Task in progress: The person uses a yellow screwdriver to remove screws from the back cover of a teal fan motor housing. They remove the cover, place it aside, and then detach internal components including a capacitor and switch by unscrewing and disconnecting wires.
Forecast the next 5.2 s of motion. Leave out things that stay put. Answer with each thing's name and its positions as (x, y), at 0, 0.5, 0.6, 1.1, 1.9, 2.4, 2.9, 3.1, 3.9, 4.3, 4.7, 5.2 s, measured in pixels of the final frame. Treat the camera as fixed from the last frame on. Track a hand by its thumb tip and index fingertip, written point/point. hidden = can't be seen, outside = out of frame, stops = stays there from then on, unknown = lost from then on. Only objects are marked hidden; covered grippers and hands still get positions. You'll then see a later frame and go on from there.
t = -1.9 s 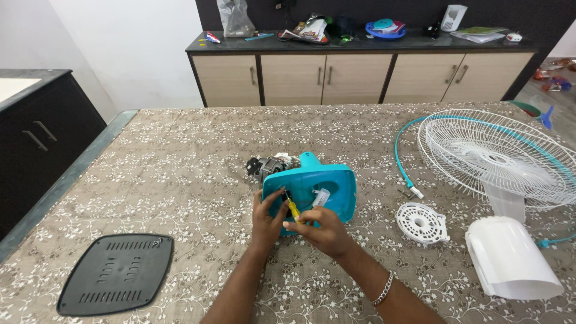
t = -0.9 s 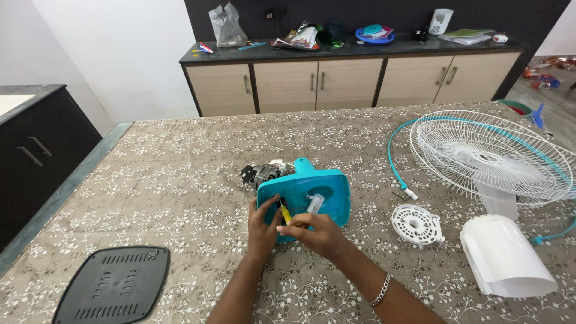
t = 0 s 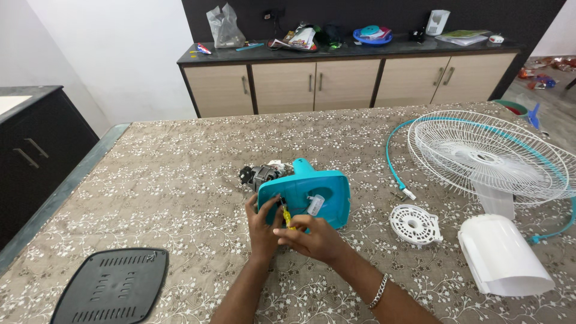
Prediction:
yellow screwdriver: (287, 217) (284, 216) (286, 220) (284, 216) (295, 229) (293, 239) (291, 247) (291, 247) (295, 244) (295, 242) (300, 234) (339, 209)
left hand: (283, 210)/(277, 197) (281, 208)/(277, 196) (280, 206)/(278, 196) (281, 210)/(278, 197) (280, 202)/(272, 200) (280, 200)/(270, 201) (274, 196)/(264, 198) (276, 194)/(266, 197) (182, 254)/(179, 251) (149, 298)/(145, 295) (148, 267)/(138, 257) (286, 207)/(286, 198)
right hand: (281, 246)/(277, 232) (290, 244)/(279, 236) (280, 248)/(277, 238) (288, 236)/(277, 225) (293, 235)/(295, 228) (285, 243)/(286, 233) (283, 251)/(285, 242) (283, 251)/(285, 242) (286, 248)/(287, 238) (286, 247)/(287, 238) (292, 238)/(291, 225) (345, 204)/(340, 204)

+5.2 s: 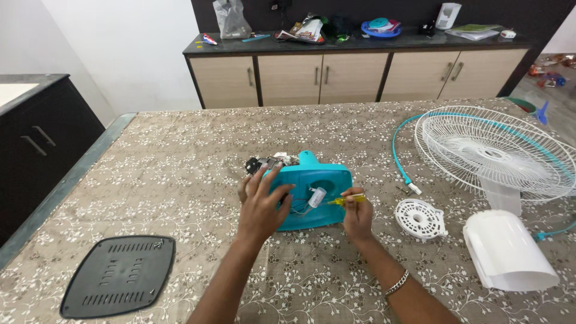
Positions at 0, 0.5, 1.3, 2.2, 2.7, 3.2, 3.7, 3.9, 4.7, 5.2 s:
yellow screwdriver: (343, 201) (333, 215) (332, 215) (322, 207) (318, 202) (325, 201) (323, 198) (322, 197) (324, 197) (321, 204)
left hand: (290, 197)/(290, 188) (307, 196)/(304, 189) (310, 197)/(308, 189) (304, 194)/(306, 192) (309, 196)/(309, 192) (308, 195)/(309, 193) (308, 197)/(310, 187) (304, 194)/(309, 183) (312, 200)/(310, 192) (307, 196)/(307, 192)
right hand: (349, 195)/(344, 195) (323, 210)/(332, 210) (320, 208)/(330, 210) (314, 227)/(327, 213) (312, 217)/(314, 197) (332, 202)/(328, 195) (321, 193)/(313, 199) (326, 206)/(326, 195) (327, 208)/(321, 205) (310, 211)/(325, 200)

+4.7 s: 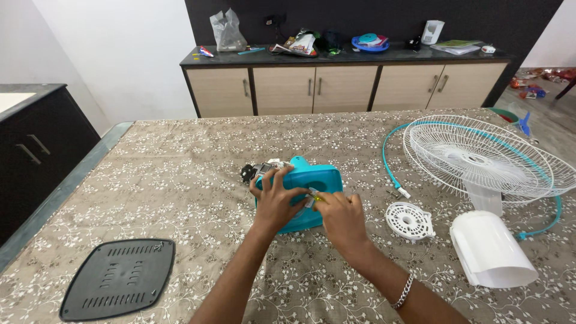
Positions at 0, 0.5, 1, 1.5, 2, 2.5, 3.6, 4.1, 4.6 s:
yellow screwdriver: (319, 199) (316, 205) (308, 205) (311, 206) (319, 204) (314, 209) (314, 203) stops
right hand: (322, 209)/(316, 207) (305, 212)/(320, 201) (312, 227)/(303, 216) (311, 221)/(311, 212) (324, 215)/(322, 207) (317, 222)/(312, 212) (320, 217)/(318, 207) (315, 224)/(311, 213) (312, 225)/(309, 221)

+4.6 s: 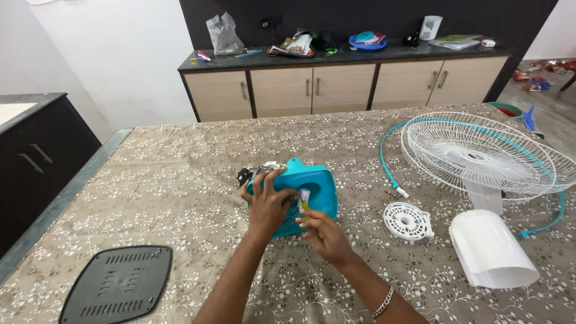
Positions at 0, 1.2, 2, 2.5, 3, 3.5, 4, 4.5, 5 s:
yellow screwdriver: (305, 208) hidden hidden (331, 252) hidden hidden hidden hidden hidden
white capacitor: (303, 198) (308, 218) (316, 214) (316, 213) (332, 207) (308, 225) stops
left hand: (295, 200)/(294, 197) (298, 217)/(301, 212) (141, 303)/(145, 296) (160, 267)/(158, 257) (271, 228)/(266, 211) (271, 216)/(262, 199) (280, 209)/(272, 206) stops
right hand: (306, 229)/(304, 225) (300, 222)/(297, 213) (307, 218)/(304, 215) (310, 217)/(305, 216) (328, 204)/(321, 216) (315, 219)/(323, 231) (304, 234)/(309, 220) (311, 230)/(312, 218) (311, 230)/(312, 218)

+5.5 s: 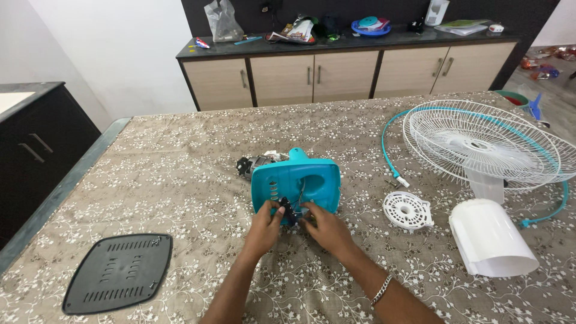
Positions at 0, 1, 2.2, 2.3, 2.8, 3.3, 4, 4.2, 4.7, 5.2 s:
yellow screwdriver: hidden hidden (343, 206) (355, 199) (361, 220) (359, 211) stops
black switch block: (287, 212) (270, 210) (272, 216) (273, 216) (271, 218) (272, 217) (281, 225) (281, 225) (285, 229) (286, 228)
left hand: (281, 209)/(278, 210) (276, 209)/(274, 201) (277, 218)/(271, 203) (276, 218)/(270, 204) (275, 220)/(266, 209) (275, 218)/(268, 205) (286, 230)/(275, 211) (286, 231)/(275, 208) (278, 218)/(274, 202) (276, 212)/(275, 210)
right hand: (302, 221)/(304, 205) (299, 224)/(303, 216) (334, 211)/(335, 203) (346, 200)/(347, 198) (349, 197)/(354, 188) (414, 226)/(384, 210) outside outside (303, 196)/(305, 193) (294, 229)/(294, 222)

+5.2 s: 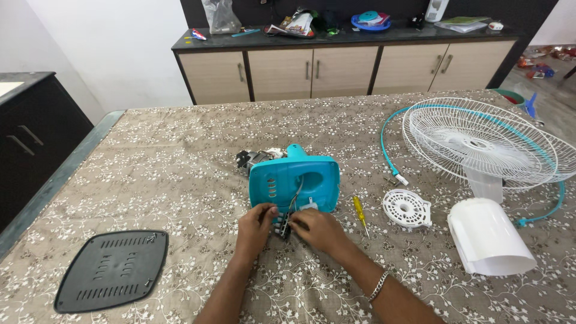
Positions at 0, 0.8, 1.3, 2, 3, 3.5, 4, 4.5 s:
white capacitor: (311, 207) (309, 209) (311, 212) hidden (337, 230) (334, 233) (340, 232) (332, 244)
black switch block: (284, 225) (285, 223) (275, 213) (275, 212) (283, 223) (283, 223) hidden hidden
left hand: (275, 209)/(274, 207) (291, 232)/(276, 200) (275, 217)/(256, 196) (271, 215)/(257, 196) (317, 214)/(318, 205) (308, 204)/(312, 203) (300, 204)/(305, 208) (307, 214)/(306, 202)
right hand: (292, 227)/(293, 219) (306, 225)/(305, 204) (306, 221)/(309, 205) (324, 228)/(327, 221) (328, 197)/(323, 199) (325, 203)/(322, 211) (337, 195)/(338, 205) (318, 210)/(316, 221)

